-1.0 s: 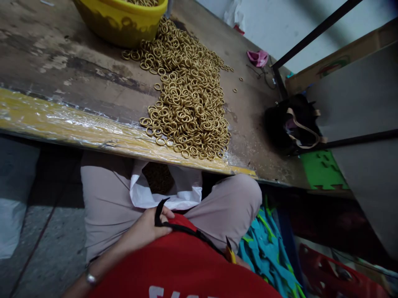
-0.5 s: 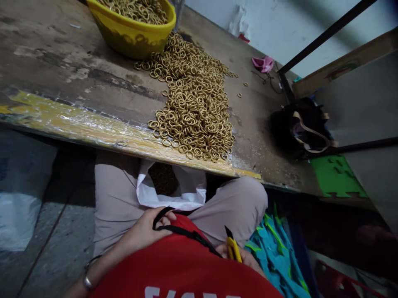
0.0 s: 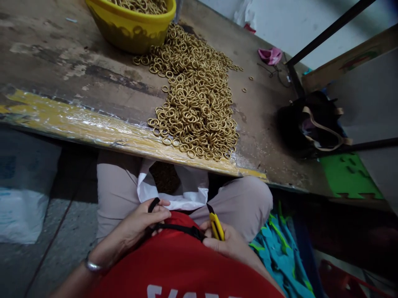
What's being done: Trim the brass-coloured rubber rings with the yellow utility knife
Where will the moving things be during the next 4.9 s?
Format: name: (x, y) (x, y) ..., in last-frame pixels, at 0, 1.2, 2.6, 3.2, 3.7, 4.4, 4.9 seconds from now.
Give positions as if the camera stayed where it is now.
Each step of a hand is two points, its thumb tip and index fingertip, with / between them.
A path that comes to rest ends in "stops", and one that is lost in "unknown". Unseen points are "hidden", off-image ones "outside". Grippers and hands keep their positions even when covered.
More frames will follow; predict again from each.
yellow utility knife: (216, 224) (218, 227) (215, 224) (206, 217) (211, 220) stops
left hand: (170, 212)/(168, 205) (188, 226)/(188, 231) (191, 228)/(197, 224) (190, 225)/(192, 223) (154, 240)/(160, 234) (147, 251)/(152, 242) (167, 213)/(169, 209)
right hand: (203, 240)/(202, 229) (203, 234)/(198, 228) (205, 227)/(200, 228) (200, 227)/(201, 228) (203, 224)/(201, 224) stops

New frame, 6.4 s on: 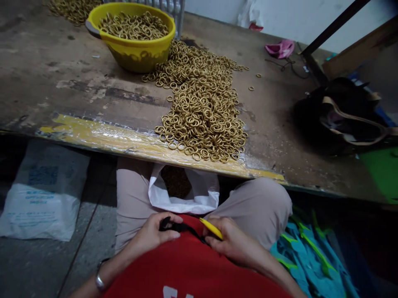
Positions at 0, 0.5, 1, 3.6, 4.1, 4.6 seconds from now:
yellow utility knife: (211, 228) (222, 219) (198, 220) hidden hidden (192, 212)
left hand: (178, 236)/(180, 223) (176, 237)/(176, 227) (176, 227)/(173, 220) unknown
right hand: (211, 239)/(206, 240) (216, 222)/(218, 226) (193, 230)/(190, 227) unknown

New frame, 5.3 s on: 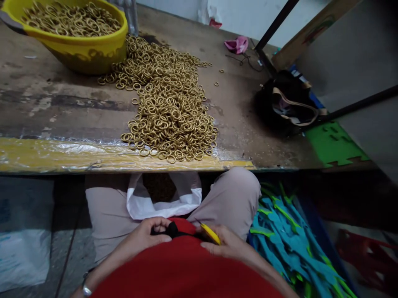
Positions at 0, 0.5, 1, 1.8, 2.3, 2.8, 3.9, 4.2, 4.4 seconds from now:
yellow utility knife: (210, 233) (210, 226) (211, 222) (207, 218) (207, 219) (211, 217) (199, 215) (198, 219) (208, 221)
left hand: (170, 238)/(172, 231) (167, 236)/(172, 225) (184, 234)/(188, 226) (186, 224)/(184, 229) (186, 228)/(187, 231) (185, 228)/(190, 226) (184, 232)/(190, 233) (187, 235)/(192, 235) (191, 239)/(197, 234)
right hand: (202, 246)/(197, 237) (201, 247)/(201, 233) (193, 237)/(200, 226) (189, 238)/(197, 219) (189, 238)/(195, 220) (196, 225)/(196, 226) (201, 232)/(201, 234) (199, 233)/(198, 234) (201, 232)/(205, 234)

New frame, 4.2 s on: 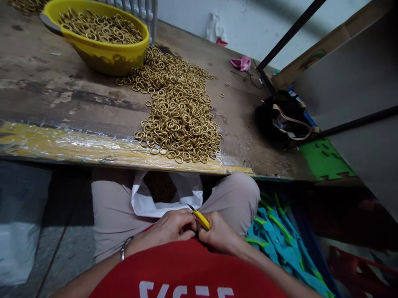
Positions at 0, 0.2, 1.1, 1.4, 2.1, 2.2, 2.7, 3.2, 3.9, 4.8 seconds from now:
yellow utility knife: (201, 219) (210, 221) (199, 229) (196, 230) (210, 226) (209, 225) (198, 221) (207, 222) (205, 226) (215, 221)
left hand: (190, 233)/(195, 233) (195, 236)/(200, 232) (158, 240)/(167, 229) (163, 239)/(168, 232) (198, 242)/(203, 236) (196, 240)/(203, 234) (194, 239)/(199, 235) (199, 237)/(203, 237) (193, 242)/(195, 235) (177, 242)/(180, 239)
right hand: (201, 233)/(200, 234) (203, 232)/(206, 234) (202, 244)/(203, 246) (200, 244)/(200, 245) (206, 236)/(203, 239) (207, 234)/(204, 238) (204, 236)/(202, 239) (208, 235)/(206, 235) (207, 240)/(199, 235) (206, 230)/(208, 227)

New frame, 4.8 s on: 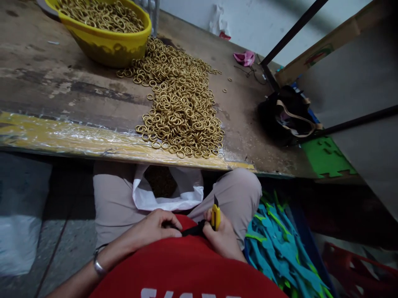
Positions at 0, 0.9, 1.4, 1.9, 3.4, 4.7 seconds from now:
yellow utility knife: (216, 215) (211, 223) (212, 224) (209, 224) hidden (209, 191)
left hand: (179, 235)/(181, 233) (167, 228)/(171, 228) (156, 241)/(161, 235) (145, 254)/(152, 252) unknown
right hand: (207, 224)/(209, 221) (206, 236)/(202, 228) (208, 234)/(202, 229) (200, 231)/(197, 232) unknown

